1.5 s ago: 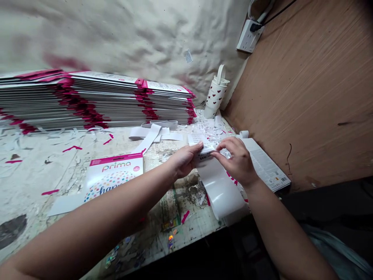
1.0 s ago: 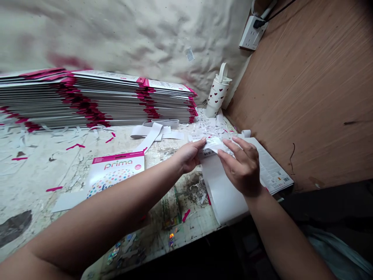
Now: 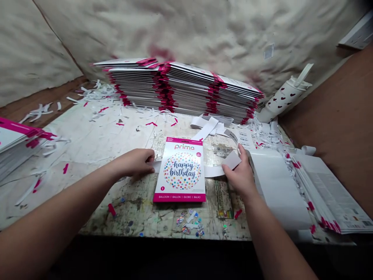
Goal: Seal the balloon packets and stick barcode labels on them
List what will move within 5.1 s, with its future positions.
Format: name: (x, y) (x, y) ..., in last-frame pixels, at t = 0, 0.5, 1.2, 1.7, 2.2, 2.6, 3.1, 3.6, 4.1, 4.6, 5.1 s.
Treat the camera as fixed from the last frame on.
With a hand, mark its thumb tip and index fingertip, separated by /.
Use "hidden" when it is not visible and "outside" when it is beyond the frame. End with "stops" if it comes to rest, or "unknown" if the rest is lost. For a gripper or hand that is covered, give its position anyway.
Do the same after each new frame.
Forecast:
white paper band: (214, 170) (205, 160) (176, 158) (177, 152) (176, 151) (180, 149) (179, 149) (176, 153) (175, 156) (174, 157) (181, 169)
left hand: (153, 169)/(150, 164) (164, 164)/(160, 165) (174, 166)/(169, 169) (178, 163)/(174, 167) unknown
right hand: (226, 164)/(240, 144) (208, 161)/(218, 135) (181, 184)/(181, 155) (184, 186)/(184, 160) (184, 187)/(182, 162) (184, 187)/(186, 159) (184, 187)/(186, 159) (184, 187)/(185, 160) (183, 187)/(181, 162) (183, 187)/(181, 162) (194, 172)/(200, 147)

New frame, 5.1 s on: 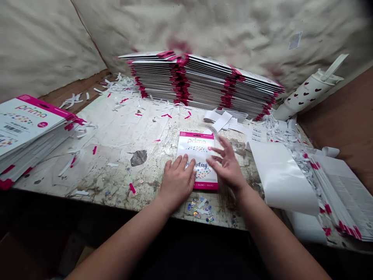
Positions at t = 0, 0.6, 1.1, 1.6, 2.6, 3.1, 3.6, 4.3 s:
bundle of birthday balloon packets: (198, 163) (198, 163) (198, 163) (193, 164) (108, 129) (53, 107) (76, 139) (86, 145)
white paper band: (195, 157) (184, 154) (184, 154) (186, 147) hidden hidden (90, 131) (87, 140)
barcode sticker: (210, 149) (196, 155) (196, 154) (195, 151) hidden hidden hidden (85, 137)
bunch of white paper strips: (223, 121) (223, 121) (223, 121) (223, 121) (223, 121) (205, 122) (203, 127) (202, 105)
left hand: (195, 172)/(195, 161) (194, 173)/(195, 161) (194, 176)/(196, 164) (179, 153)/(179, 141) unknown
right hand: (207, 161)/(215, 138) (198, 151)/(205, 153) (203, 164)/(208, 152) (214, 154)/(210, 150) (234, 128)/(231, 125) (213, 129)/(210, 131) (211, 131)/(212, 133) (214, 112)/(213, 114)

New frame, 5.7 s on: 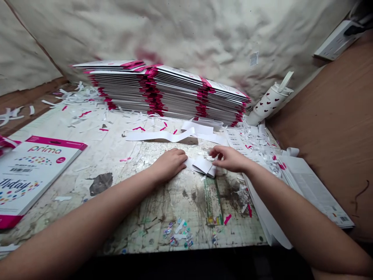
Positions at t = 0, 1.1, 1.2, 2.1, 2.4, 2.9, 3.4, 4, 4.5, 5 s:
bunch of white paper strips: (202, 166) (198, 150) (198, 151) (176, 158) (180, 159) (191, 157) (192, 146) (176, 157) stops
white paper band: hidden hidden hidden hidden hidden hidden hidden (193, 124) (178, 184) (160, 178)
left hand: (186, 164)/(186, 162) (177, 159)/(174, 154) (173, 154)/(169, 152) (167, 154)/(166, 156) (167, 156)/(165, 158) (161, 154)/(163, 157) (165, 149)/(168, 149) (179, 142)/(180, 123) (150, 181)/(150, 181) (179, 206)/(182, 191)
right hand: (216, 163)/(211, 156) (231, 140)/(232, 147) (230, 145)/(233, 150) (186, 159)/(185, 156) (197, 161)/(196, 158) (215, 157)/(212, 153) (219, 152)/(211, 141) (216, 134)/(208, 134) (207, 182)/(212, 176) (180, 87)/(179, 69)

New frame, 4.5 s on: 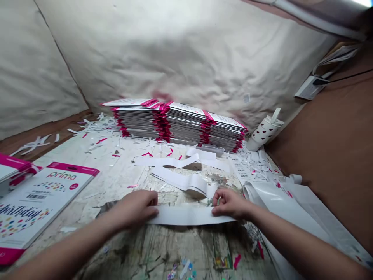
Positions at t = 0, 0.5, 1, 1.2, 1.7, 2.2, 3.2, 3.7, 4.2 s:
white paper band: (185, 215) (167, 207) (165, 202) (165, 203) (165, 203) (133, 181) (106, 164) (129, 165) (220, 245)
bundle of birthday balloon packets: hidden (178, 108) (178, 105) (176, 104) (174, 105) (173, 257) (228, 209) (245, 210) outside
left hand: (157, 211)/(156, 211) (185, 243)/(187, 223) (183, 224)/(186, 221) (183, 224)/(186, 221) (187, 235)/(188, 220) (172, 211)/(182, 206) (151, 178)/(151, 173) (122, 164)/(123, 166) (220, 191)/(228, 189)
right hand: (213, 213)/(218, 206) (188, 122)/(188, 108) (189, 111)/(188, 106) (187, 111)/(185, 105) (187, 109)/(184, 105) (216, 274)/outside (234, 215)/(234, 202) (254, 215)/(255, 201) (239, 266)/(214, 235)

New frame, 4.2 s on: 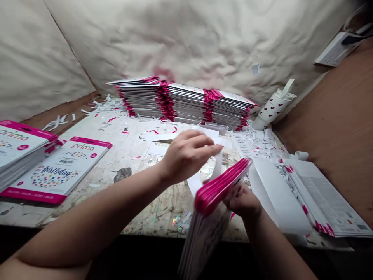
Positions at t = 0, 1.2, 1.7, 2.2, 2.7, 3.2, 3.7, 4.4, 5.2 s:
barcode label backing strip: (277, 194) (277, 194) (277, 194) (277, 194) (277, 194) (277, 194) (321, 188) (318, 199) (245, 179)
white paper band: (204, 177) (199, 163) (193, 172) (154, 185) (164, 183) (185, 175) stops
bundle of birthday balloon packets: (211, 214) hidden (243, 203) (194, 200) (197, 187) stops
left hand: (213, 150)/(221, 149) (210, 170)/(202, 172) (192, 173)/(184, 175) (180, 179)/(175, 180) (162, 183)/(158, 181) (212, 167)/(204, 171) (279, 160)/(281, 160) (298, 167)/(294, 168) (215, 143)/(206, 144)

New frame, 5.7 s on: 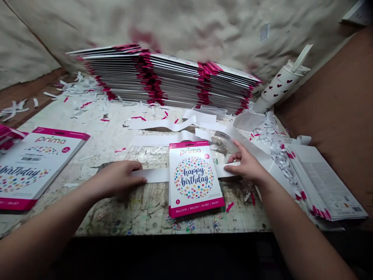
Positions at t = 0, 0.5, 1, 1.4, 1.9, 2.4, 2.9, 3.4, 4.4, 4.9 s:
white paper band: (156, 175) (174, 164) (178, 161) (190, 171) (181, 165) (191, 172) (181, 172) (181, 172) (173, 190) (104, 186)
bundle of birthday balloon packets: (194, 178) (194, 178) (194, 178) (194, 178) (194, 178) (194, 178) (194, 178) (194, 178) (166, 186) (104, 200)
barcode sticker: hidden hidden hidden hidden hidden (212, 157) (197, 169) (196, 168) (161, 171) hidden
left hand: (147, 180)/(139, 182) (185, 168)/(180, 170) (192, 173)/(188, 175) (192, 170)/(189, 172) (192, 171)/(194, 178) (198, 198)/(194, 175) (198, 198)/(195, 178) (196, 200)/(196, 179) (152, 167)/(168, 170) (90, 204)/(105, 169)
right hand: (225, 167)/(232, 141) (208, 162)/(214, 132) (197, 189)/(193, 163) (201, 191)/(198, 164) (202, 191)/(196, 168) (207, 176)/(208, 157) (199, 165)/(206, 167) (206, 179)/(210, 164) (168, 234)/(170, 181) (141, 248)/(135, 187)

